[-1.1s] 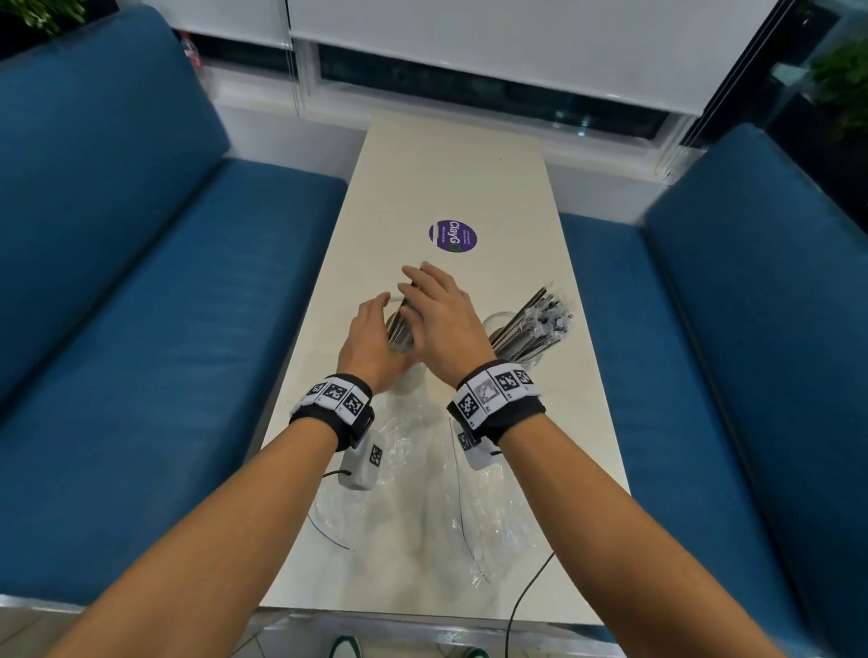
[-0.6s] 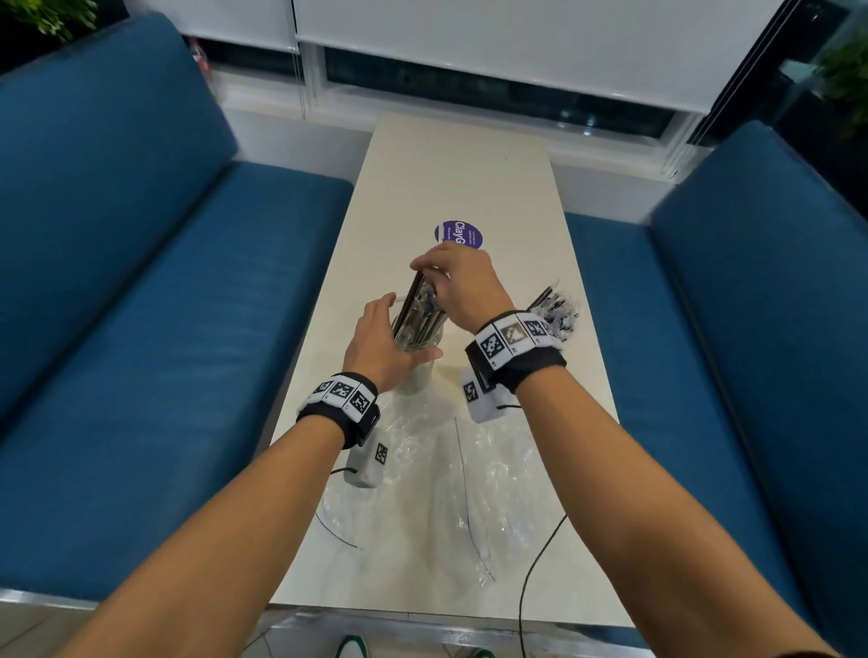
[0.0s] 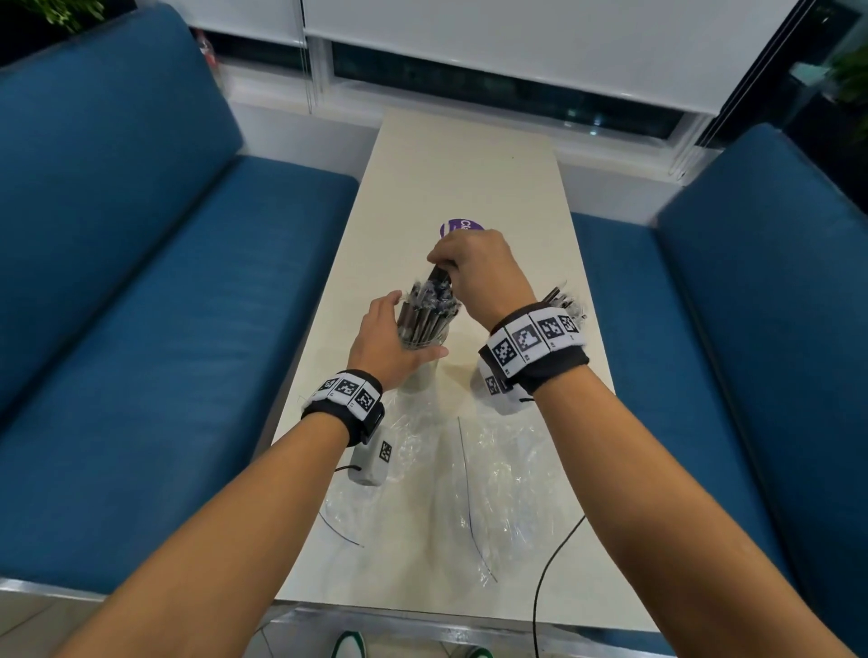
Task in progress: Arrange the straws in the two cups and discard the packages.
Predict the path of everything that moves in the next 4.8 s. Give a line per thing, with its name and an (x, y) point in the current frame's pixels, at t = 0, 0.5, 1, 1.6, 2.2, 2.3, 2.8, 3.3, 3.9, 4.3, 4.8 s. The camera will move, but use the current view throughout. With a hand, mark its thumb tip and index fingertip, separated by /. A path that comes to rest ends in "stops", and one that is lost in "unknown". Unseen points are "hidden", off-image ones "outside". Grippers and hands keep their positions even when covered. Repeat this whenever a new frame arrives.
left hand: (448, 348)/(400, 298) (440, 349)/(399, 299) (440, 349)/(400, 299) (446, 350)/(403, 300) (445, 349)/(402, 299) (444, 350)/(404, 301) (446, 349)/(395, 294) (444, 351)/(395, 294) (390, 391)/(393, 375) (498, 495)/(491, 437) (479, 432)/(484, 422)
right hand: (454, 262)/(434, 259) (402, 303)/(400, 280) (424, 295)/(416, 262) (434, 274)/(427, 267) (414, 267)/(409, 261) (412, 269)/(406, 268) (435, 286)/(425, 290) (426, 300)/(419, 288) (485, 470)/(480, 442) (507, 486)/(505, 482) (471, 465)/(484, 434)

